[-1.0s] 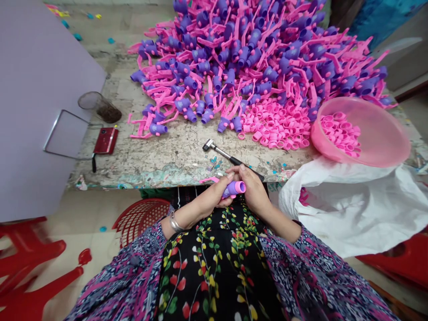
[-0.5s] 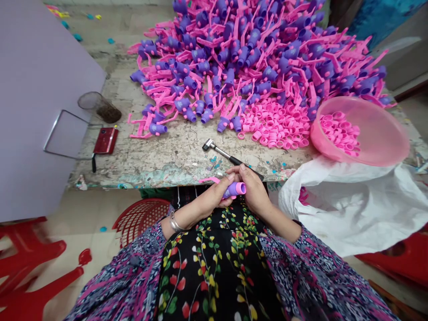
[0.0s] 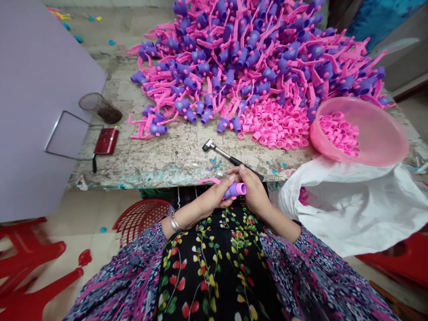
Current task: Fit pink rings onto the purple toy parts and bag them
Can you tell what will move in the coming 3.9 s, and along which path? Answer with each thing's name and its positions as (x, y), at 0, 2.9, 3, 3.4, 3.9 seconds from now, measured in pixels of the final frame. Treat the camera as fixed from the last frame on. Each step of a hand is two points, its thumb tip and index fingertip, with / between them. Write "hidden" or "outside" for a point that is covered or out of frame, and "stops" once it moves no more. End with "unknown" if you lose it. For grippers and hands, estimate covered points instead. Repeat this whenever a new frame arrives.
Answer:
small hammer with black handle: (231, 159) (226, 158) (242, 149) (231, 155) (230, 159)
purple toy part with pink levers: (232, 190) (191, 155) (190, 151) (196, 159) (203, 164)
left hand: (235, 175)/(234, 194) (184, 147)/(191, 158) (185, 148)/(191, 159) (189, 149)/(198, 167) (195, 152)/(204, 170)
right hand: (241, 164)/(226, 174) (238, 179)/(233, 164) (242, 178)/(236, 163) (241, 168)/(240, 158) (240, 171)/(240, 159)

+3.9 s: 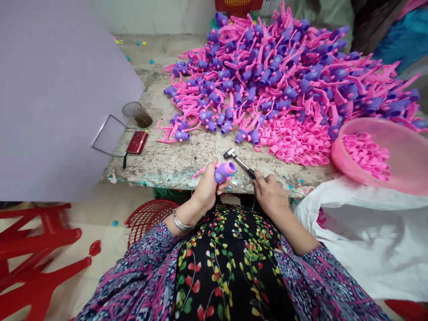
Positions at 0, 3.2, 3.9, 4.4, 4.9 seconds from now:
purple toy part with pink levers: (181, 136) (181, 135) (202, 167) (206, 175) (230, 182)
pink plastic ring: hidden hidden hidden (254, 153) (240, 175)
left hand: (217, 159)/(224, 177) (183, 140)/(177, 130) (202, 171)/(201, 158) (217, 182)/(210, 171) (238, 192)/(232, 182)
right hand: (255, 182)/(256, 170) (390, 216)/(383, 212) (269, 163)/(264, 161) (252, 155)/(251, 157) (240, 179)/(237, 170)

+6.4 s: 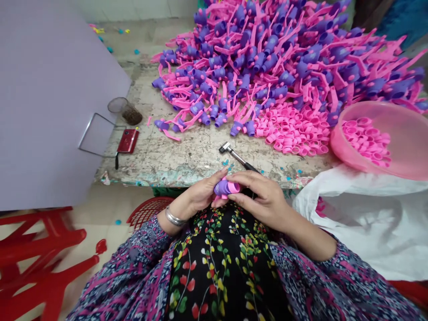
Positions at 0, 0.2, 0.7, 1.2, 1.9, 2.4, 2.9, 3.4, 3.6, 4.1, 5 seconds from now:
left hand: (228, 167)/(230, 194) (225, 169)/(229, 190) (223, 189)/(222, 196) (223, 189)/(221, 197) (224, 187)/(223, 196) (225, 187)/(224, 196) (223, 189)/(224, 196) (222, 186)/(224, 196) (223, 186)/(223, 197) (223, 184)/(226, 194) (223, 184)/(225, 193)

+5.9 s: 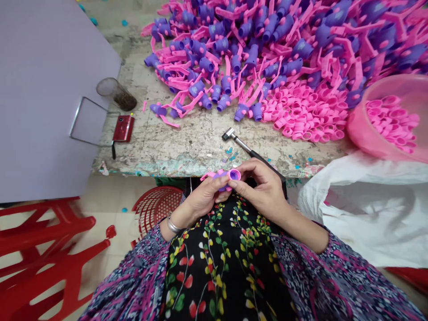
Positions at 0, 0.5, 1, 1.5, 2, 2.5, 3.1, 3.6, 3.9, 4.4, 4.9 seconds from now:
right hand: (230, 181)/(235, 176) (238, 184)/(228, 171) (234, 182)/(234, 173) (233, 182)/(236, 173) (235, 180)/(233, 168) (236, 180)/(235, 170) (236, 181)/(235, 173) (235, 184)/(233, 174) (236, 184)/(233, 174) (238, 182)/(235, 169) (253, 164)/(236, 165)

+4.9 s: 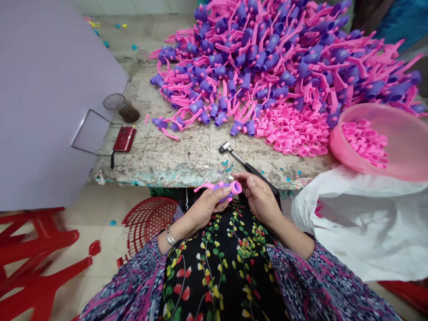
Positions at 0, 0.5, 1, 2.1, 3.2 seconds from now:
purple toy part with pink levers: (224, 190) (226, 191) (237, 193) (239, 196) (237, 192)
pink plastic ring: (236, 187) (239, 190) (250, 197) (249, 200) (246, 192)
left hand: (232, 186)/(229, 196) (235, 188)/(229, 197) (238, 182)/(235, 195) (243, 184)/(232, 189) (238, 176)/(239, 185)
right hand: (247, 176)/(232, 177) (247, 175)/(232, 177) (250, 159)/(227, 170) (248, 168)/(231, 178) (252, 161)/(231, 168)

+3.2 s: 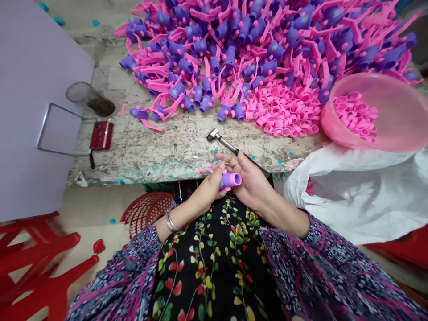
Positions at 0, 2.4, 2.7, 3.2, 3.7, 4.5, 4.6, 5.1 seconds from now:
small hammer with black handle: (235, 152) hidden (256, 129) (225, 154) (232, 148) (235, 150) stops
purple toy part with pink levers: (227, 180) (180, 144) (180, 141) (185, 147) (192, 155) (350, 179) (345, 188) hidden
pink plastic ring: (236, 179) (185, 136) (186, 134) (190, 141) (198, 147) hidden hidden hidden
left hand: (227, 164)/(229, 173) (165, 134)/(178, 146) (168, 132)/(180, 144) (175, 140)/(185, 150) (185, 146)/(193, 157) (213, 158)/(216, 166) (210, 155)/(213, 162) (209, 161)/(210, 166)

